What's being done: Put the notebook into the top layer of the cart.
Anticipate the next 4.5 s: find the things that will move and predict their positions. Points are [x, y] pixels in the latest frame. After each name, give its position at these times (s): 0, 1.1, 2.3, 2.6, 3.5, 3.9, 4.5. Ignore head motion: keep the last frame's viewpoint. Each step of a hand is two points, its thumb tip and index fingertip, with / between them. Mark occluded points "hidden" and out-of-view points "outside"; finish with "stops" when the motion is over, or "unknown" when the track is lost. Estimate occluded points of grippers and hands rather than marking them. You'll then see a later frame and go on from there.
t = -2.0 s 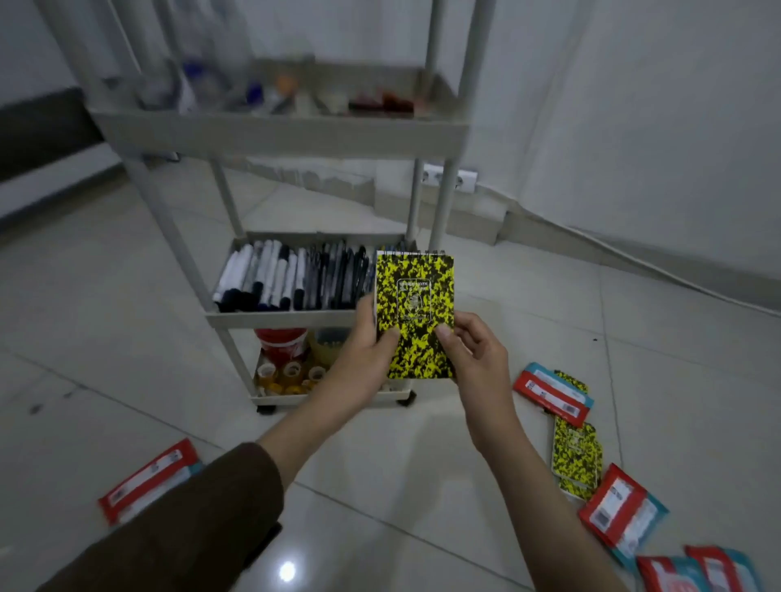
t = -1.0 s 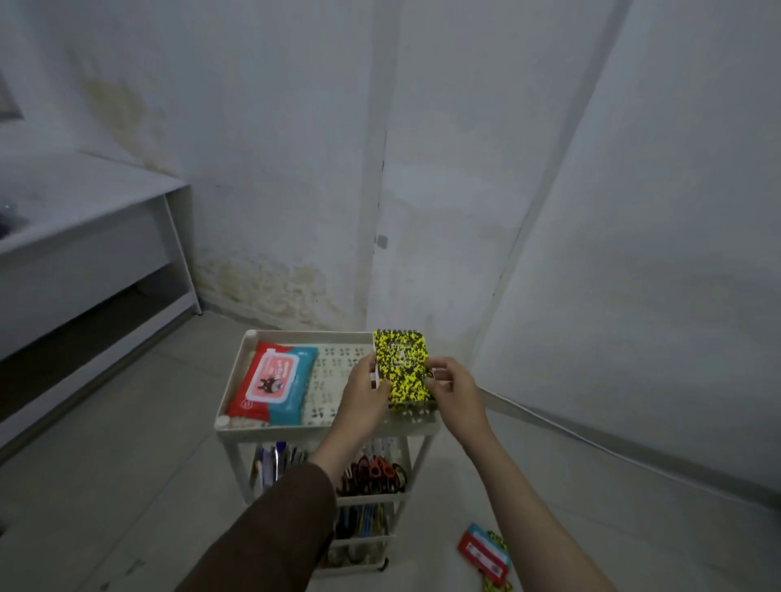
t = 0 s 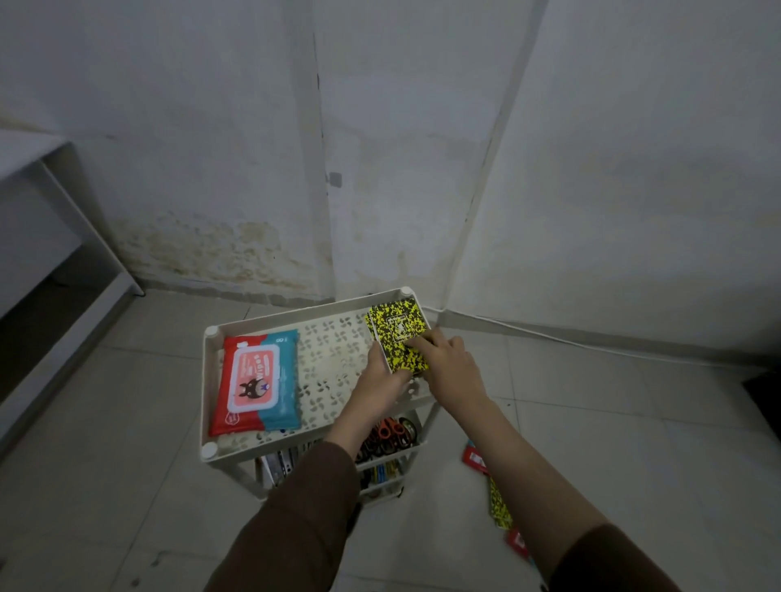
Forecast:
pair of yellow-black notebooks: [504, 504] [504, 504] [505, 505] [504, 506] [496, 496] [527, 468] [555, 378]
left hand: [408, 374]/[403, 339] [577, 493]/[591, 487] [500, 511]/[490, 498] [503, 512]/[491, 507] [492, 501]/[488, 495] [520, 466]/[519, 457] [542, 393]/[505, 355]
right hand: [434, 364]/[408, 334] [665, 523]/[642, 508] [513, 510]/[515, 500] [514, 517]/[516, 506] [504, 496]/[506, 487] [532, 466]/[539, 459] [567, 388]/[556, 353]

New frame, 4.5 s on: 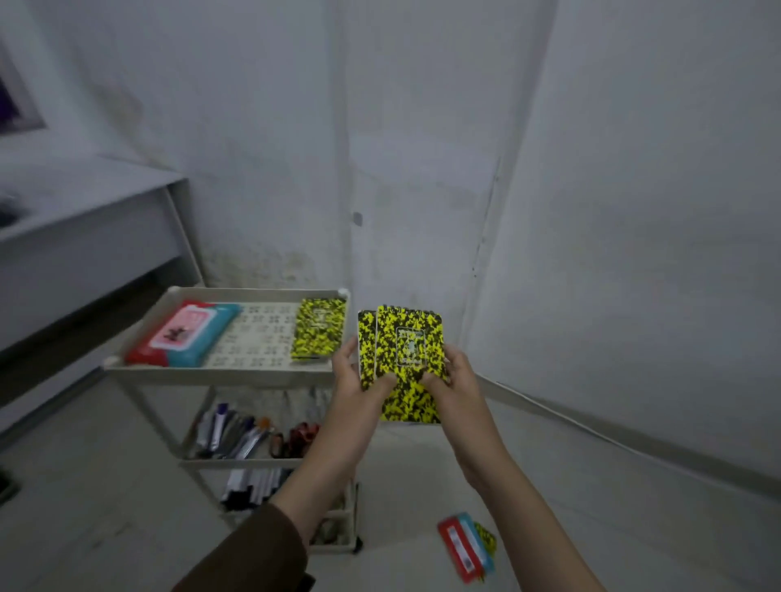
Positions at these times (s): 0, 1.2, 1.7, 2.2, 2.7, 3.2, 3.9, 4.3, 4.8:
pair of yellow-black notebooks: [403, 363] [265, 325] [267, 324] [267, 328] [267, 328] hidden hidden hidden hidden
yellow-black spiral notebook: [484, 537] [484, 537] [484, 537] [484, 537] [484, 537] [484, 537] [484, 537] [470, 550] [468, 564]
red and teal wet wipes pack: [465, 546] [465, 546] [465, 546] [465, 546] [465, 546] [465, 546] [455, 531] [429, 513] [429, 513]
left hand: [380, 370]/[355, 327] [259, 330]/[246, 308] [255, 338]/[248, 306] [326, 319]/[348, 298] [448, 441]/[471, 432] [472, 530]/[481, 528] [466, 564]/[473, 547] [459, 549]/[455, 530] [474, 556]/[464, 552]
right hand: [414, 376]/[412, 340] [274, 365]/[280, 326] [294, 361]/[286, 326] [362, 325]/[354, 310] [542, 451]/[530, 443] [517, 562]/[513, 555] [472, 576]/[472, 566] [470, 562]/[493, 553] [476, 568]/[474, 564]

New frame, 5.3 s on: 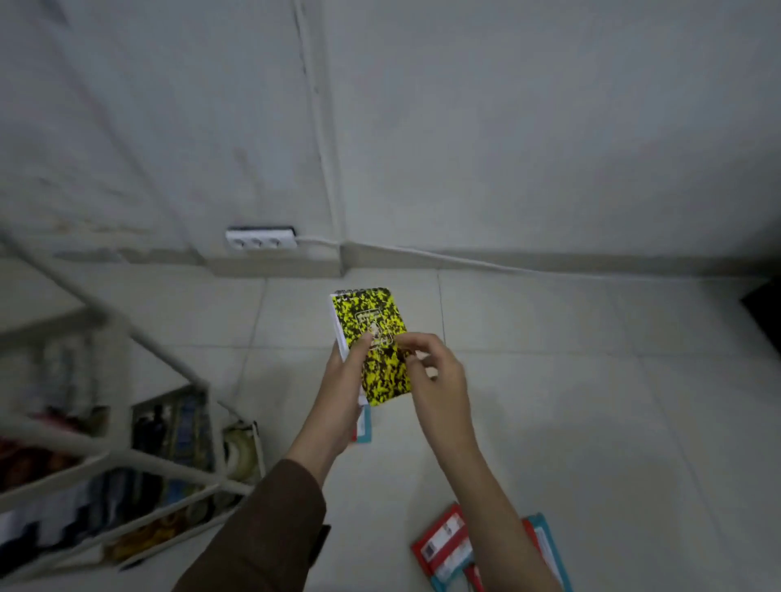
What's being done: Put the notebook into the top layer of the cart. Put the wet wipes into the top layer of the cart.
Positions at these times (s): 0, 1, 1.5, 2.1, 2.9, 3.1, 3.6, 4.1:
yellow-black spiral notebook: [372, 344] outside outside outside outside outside outside outside
left hand: [376, 335]/[386, 330] outside outside outside outside outside outside outside
right hand: [410, 363]/[393, 342] outside outside outside outside outside outside outside

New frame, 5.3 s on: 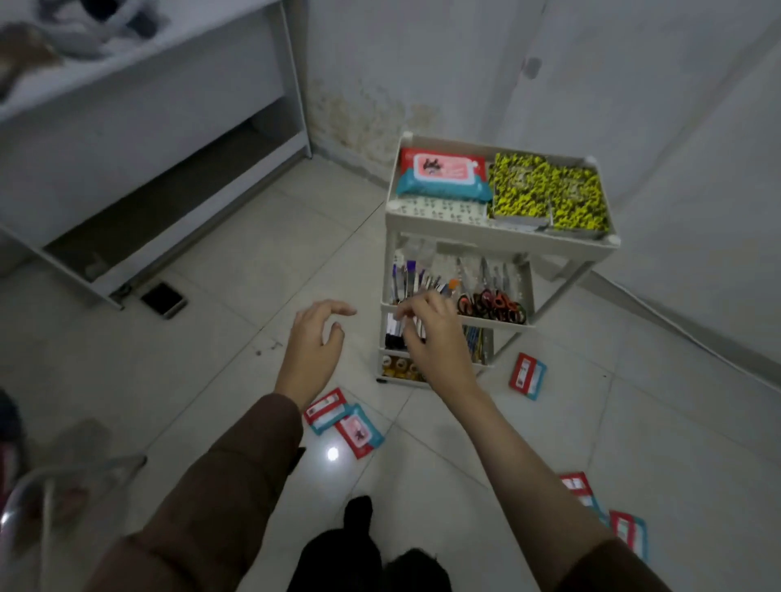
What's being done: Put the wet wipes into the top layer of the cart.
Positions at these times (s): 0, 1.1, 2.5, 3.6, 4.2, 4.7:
red and teal wet wipes pack: [358, 431] [356, 435] [445, 158] [448, 213] [444, 211] [442, 205]
left hand: [334, 331]/[354, 318] [357, 441]/[352, 441] [414, 141]/[407, 116] [432, 190]/[430, 185] [437, 182]/[442, 162] [428, 177]/[431, 158]
right hand: [409, 327]/[397, 323] [364, 444]/[376, 429] [479, 179]/[500, 131] [481, 214]/[482, 195] [461, 223]/[444, 192] [456, 209]/[445, 203]

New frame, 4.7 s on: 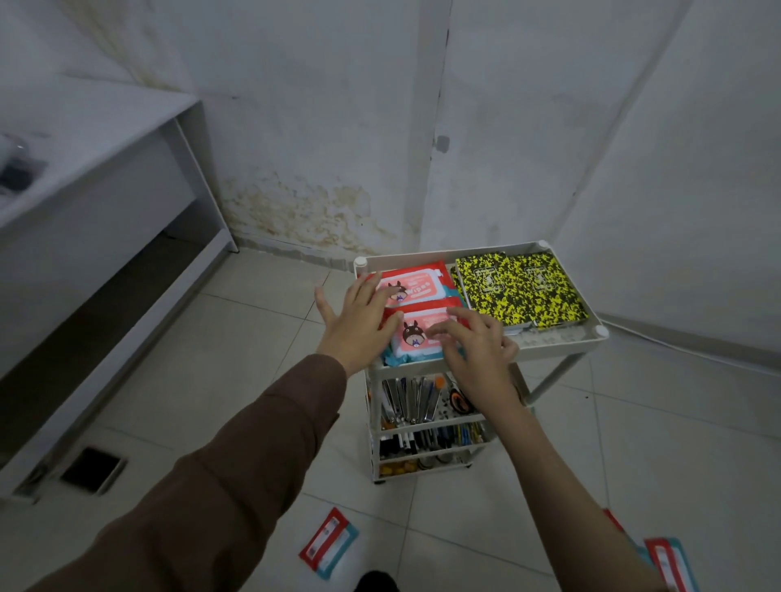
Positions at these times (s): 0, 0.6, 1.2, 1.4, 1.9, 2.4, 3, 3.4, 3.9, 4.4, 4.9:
red and teal wet wipes pack: [328, 542] [328, 542] [328, 542] [328, 542] [325, 543] [327, 528] [308, 509] [377, 348] [417, 278] [420, 281] [406, 283]
left hand: [400, 308]/[395, 283] [282, 497]/[307, 484] outside outside [330, 562]/[318, 546] [317, 534]/[323, 527] [262, 513]/[285, 503] [331, 358]/[336, 331] [386, 292]/[375, 258] [402, 282]/[388, 247] [427, 299]/[424, 264]
right hand: [441, 338]/[426, 333] [390, 471]/[365, 472] [353, 572]/[343, 575] [353, 561]/[349, 558] [339, 543]/[350, 523] [327, 571]/[323, 550] [342, 527]/[350, 502] [430, 377]/[455, 366] [448, 282]/[460, 275] [447, 279]/[461, 270] [438, 289]/[452, 265]

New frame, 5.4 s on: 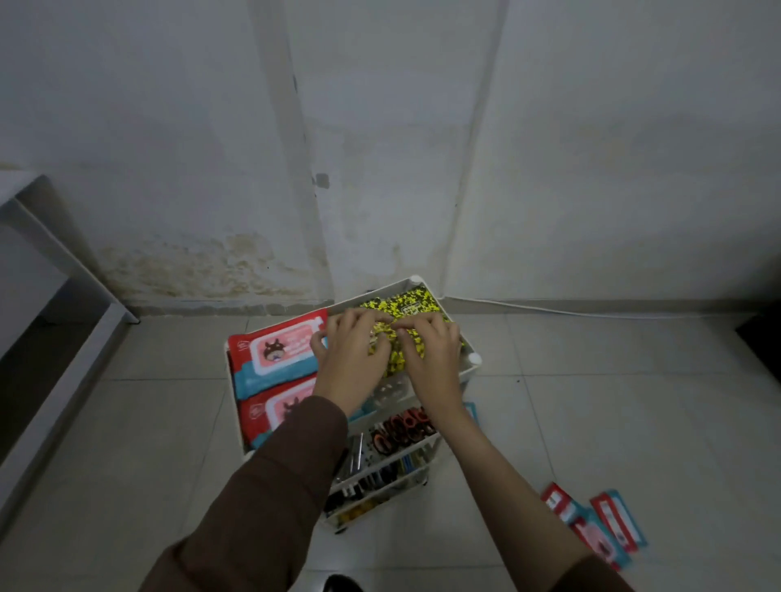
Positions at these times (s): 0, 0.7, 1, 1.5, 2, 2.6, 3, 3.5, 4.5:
red and teal wet wipes pack: [465, 427] [465, 427] [465, 427] [465, 426] [458, 424] [511, 337] [527, 255] [346, 302] [309, 397]
left hand: [380, 332]/[391, 317] [531, 401]/[542, 398] [494, 423]/[500, 421] [477, 435]/[477, 430] [474, 421]/[478, 424] [539, 354]/[534, 342] [536, 272]/[515, 242] [309, 340]/[299, 314] [316, 410]/[287, 369]
right hand: [400, 330]/[394, 326] [576, 385]/[570, 385] [532, 418]/[528, 416] [478, 439]/[485, 433] [477, 439]/[475, 431] [552, 363]/[564, 353] [591, 282]/[601, 262] [412, 323]/[410, 299] [334, 406]/[325, 382]

